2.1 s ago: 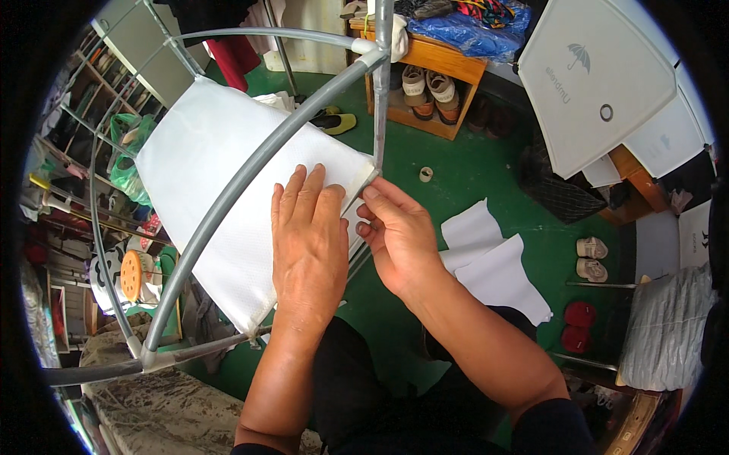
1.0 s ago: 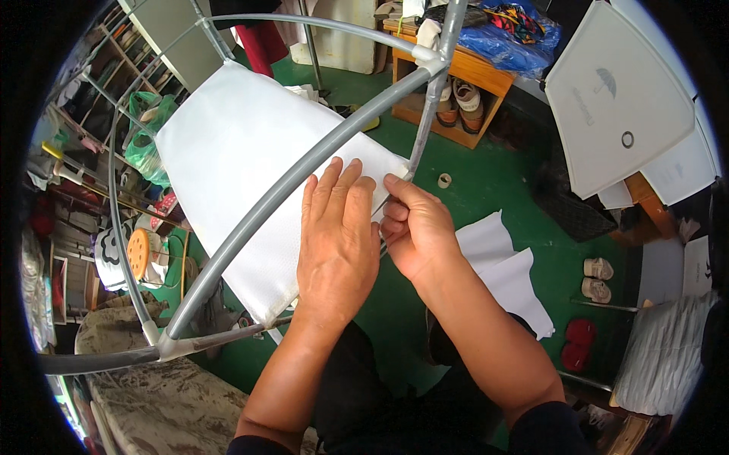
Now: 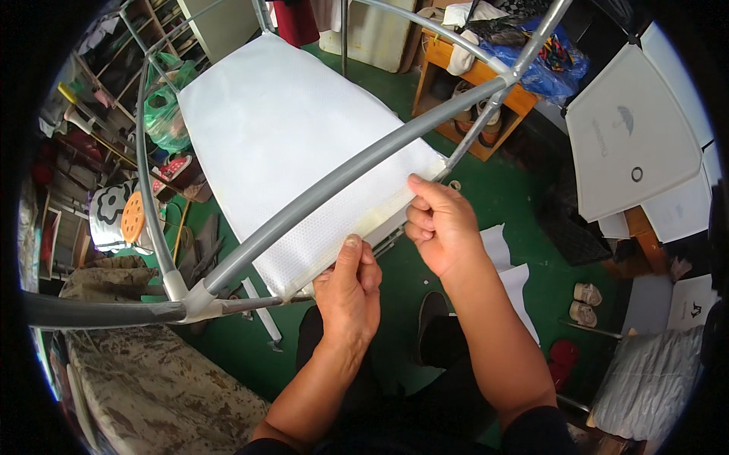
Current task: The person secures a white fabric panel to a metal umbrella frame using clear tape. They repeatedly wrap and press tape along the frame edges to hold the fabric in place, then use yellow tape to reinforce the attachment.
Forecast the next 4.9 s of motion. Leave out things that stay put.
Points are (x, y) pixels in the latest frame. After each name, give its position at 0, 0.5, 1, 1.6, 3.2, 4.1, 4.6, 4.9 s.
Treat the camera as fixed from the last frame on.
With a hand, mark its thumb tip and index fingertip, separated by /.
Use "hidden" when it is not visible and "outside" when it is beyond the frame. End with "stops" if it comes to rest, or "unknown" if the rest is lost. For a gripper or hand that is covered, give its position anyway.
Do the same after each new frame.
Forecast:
white fabric panel: (298, 154) (287, 156) (289, 155) (294, 152) (289, 156) (299, 163) (322, 176) (312, 168)
left hand: (353, 236)/(360, 253) (345, 245)/(352, 251) (309, 274)/(343, 271) (308, 272)/(345, 279) (305, 302)/(270, 291) (308, 303)/(273, 294) (287, 298)/(259, 293) (285, 307)/(265, 296)
right hand: (414, 178)/(430, 194) (400, 194)/(415, 209) (411, 188)/(422, 204) (345, 241)/(350, 246) (301, 280)/(301, 280) (290, 292)/(285, 292) (426, 278)/(431, 275) (440, 281)/(437, 277)

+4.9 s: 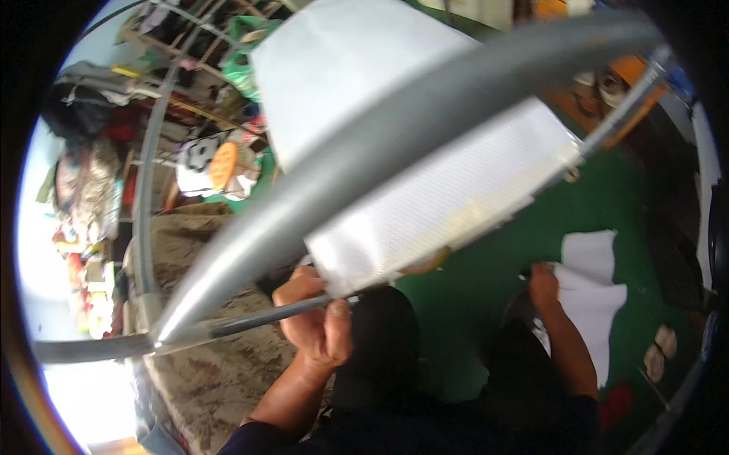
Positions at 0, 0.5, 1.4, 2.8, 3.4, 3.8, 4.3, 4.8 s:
white fabric panel: (393, 131) (388, 121) (374, 117) (372, 113) (375, 115) (382, 122) (393, 114) (398, 109)
dark utility knife blade: hidden hidden (354, 308) (432, 258) (444, 265) (439, 276) (429, 310) (498, 279)
left hand: (336, 303)/(317, 284) (338, 300)/(324, 289) (354, 301)/(324, 294) (363, 329)/(346, 298) (372, 309)/(335, 281) (368, 287)/(350, 285) (354, 273)/(347, 285) (353, 269)/(350, 282)
right hand: (536, 276)/(535, 271) (529, 272)/(531, 268) (405, 329)/(405, 323) (459, 293)/(465, 287) (470, 297)/(477, 292) (469, 307)/(471, 301) (468, 333)/(470, 326) (508, 285)/(507, 274)

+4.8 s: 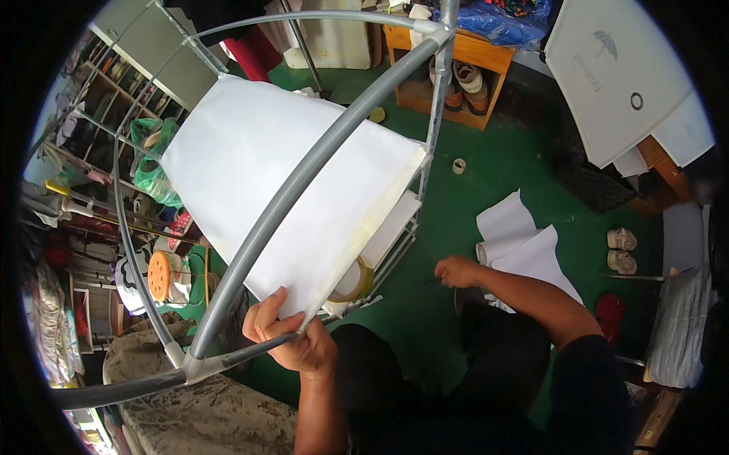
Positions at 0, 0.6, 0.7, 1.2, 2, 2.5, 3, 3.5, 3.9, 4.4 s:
white fabric panel: (287, 182) (283, 193) (283, 197) (274, 196) (275, 188) (292, 200) (301, 200) (304, 203) (306, 199) (299, 197)
dark utility knife blade: (431, 282) (430, 266) (430, 266) (430, 266) (430, 266) (430, 266) (430, 266) (429, 261) (430, 255) (434, 276)
left hand: (299, 314)/(300, 321) (302, 314)/(298, 319) (308, 320)/(297, 319) (295, 346)/(297, 316) (300, 333)/(301, 315) (312, 329)/(278, 314) (284, 351)/(299, 321) (285, 350)/(294, 339) (289, 343)/(287, 319) (286, 349)/(292, 320)
right hand: (443, 283)/(437, 275) (404, 176)/(398, 186) (402, 176)/(400, 185) (312, 335)/(305, 330) (312, 349)/(304, 343) (365, 329)/(357, 318) (451, 276)/(444, 267) (445, 260)/(442, 257) (446, 260)/(442, 256) (452, 286)/(450, 281)

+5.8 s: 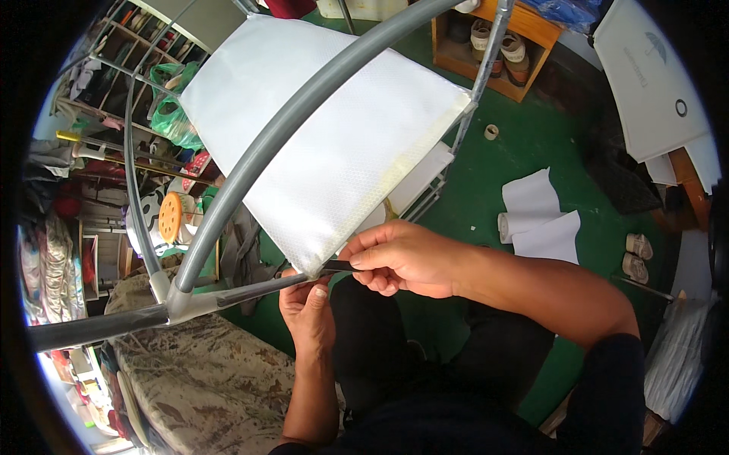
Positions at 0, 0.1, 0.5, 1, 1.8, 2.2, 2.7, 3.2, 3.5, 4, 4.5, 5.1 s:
grey metal tube rack: (319, 136) (319, 136) (319, 136) (319, 136) (319, 136) (302, 117) (298, 115) (284, 100) (284, 114) (292, 130) (313, 131) (320, 126)
white fabric panel: (319, 130) (320, 129) (319, 131) (318, 122) (300, 116) (286, 106) (272, 112) (243, 113) (247, 127) (258, 127) (289, 125) (297, 122)
dark utility knife blade: (339, 266) (339, 263) (335, 269) (362, 246) hidden hidden hidden hidden hidden hidden hidden hidden
left hand: (322, 285)/(306, 267) (321, 286)/(307, 266) (320, 282)/(306, 265) (293, 277)/(293, 252) (279, 260)/(284, 234) (303, 250)/(297, 219) (302, 247)/(298, 228) (312, 242)/(307, 220) (386, 234)/(373, 206) (236, 244)/(235, 239) (184, 221)/(172, 213) (179, 158)/(175, 159)
right hand: (351, 258)/(342, 266) (352, 256)/(344, 263) (342, 263)/(335, 271) (378, 249)/(372, 251) (468, 215)/(469, 220) (436, 118)/(429, 151) (453, 102)/(438, 141) (414, 118)/(400, 133) (444, 78)/(423, 91) (451, 74)/(424, 92) (494, 55)/(462, 66) (472, 33)/(442, 43)

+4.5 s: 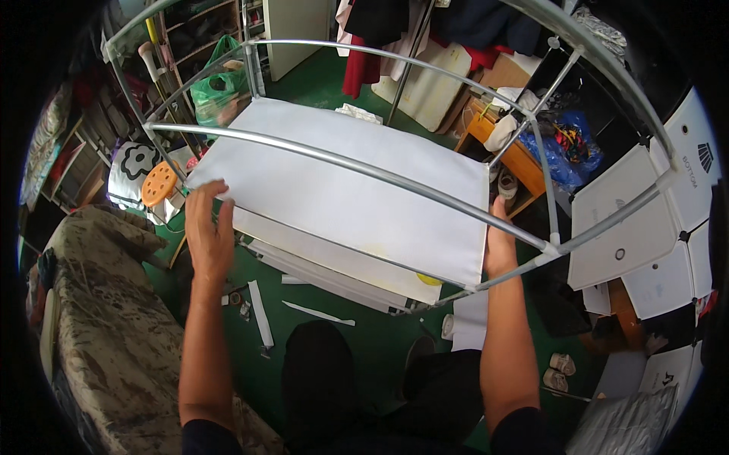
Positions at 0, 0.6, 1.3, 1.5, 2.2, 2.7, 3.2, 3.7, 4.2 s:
grey metal tube rack: (347, 193) (355, 193) (357, 175) (354, 173) (348, 175) stops
white fabric panel: (347, 182) (356, 184) (357, 163) (353, 163) (346, 162) stops
yellowish roll of packing tape: (429, 278) (429, 278) (429, 278) (429, 278) (448, 226) (489, 230) (459, 304) (372, 315) (346, 308)
left hand: (227, 202)/(222, 189) (228, 142)/(219, 139) (242, 144)/(218, 136) (246, 161)/(226, 146) (291, 199)/(274, 162) (274, 235)/(256, 190) (236, 243)/(221, 205) (345, 341)/(351, 313) (307, 310)/(333, 298)
right hand: (500, 198)/(474, 196) (491, 175)/(466, 173) (493, 154)/(479, 168) (490, 153)/(472, 158) (473, 215)/(474, 215) (513, 228)/(507, 231) (485, 295)/(481, 296) (396, 301)/(391, 281) (366, 327)/(367, 286)

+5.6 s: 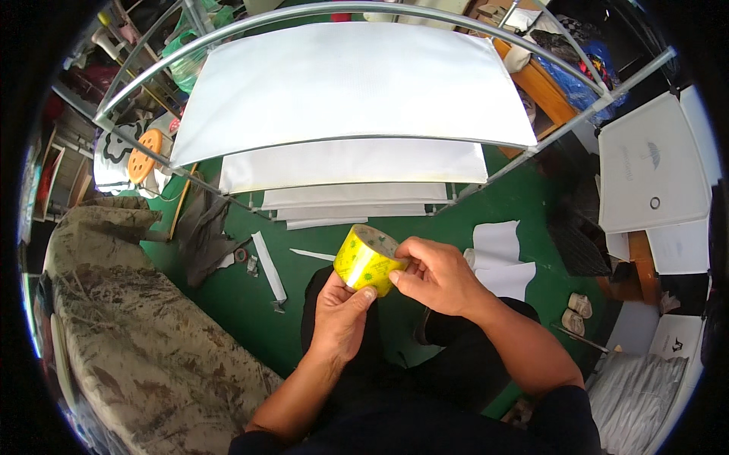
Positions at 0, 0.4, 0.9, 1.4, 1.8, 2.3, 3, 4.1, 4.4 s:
yellowish roll of packing tape: (370, 260) (369, 262) (371, 254) (367, 263) (368, 259) (367, 259) (383, 283) stops
left hand: (366, 285)/(365, 258) (334, 274)/(360, 253) (362, 278)/(365, 250) (323, 265)/(355, 251) (359, 272)/(362, 250) (367, 278)/(363, 262) (391, 289)/(386, 279) (388, 306)/(388, 279) (389, 302)/(388, 277)
right hand: (397, 275)/(400, 260) (401, 274)/(398, 261) (404, 267)/(401, 255) (400, 272)/(394, 260) (397, 269)/(402, 267) (388, 264)/(397, 274) (396, 286)/(415, 276) stops

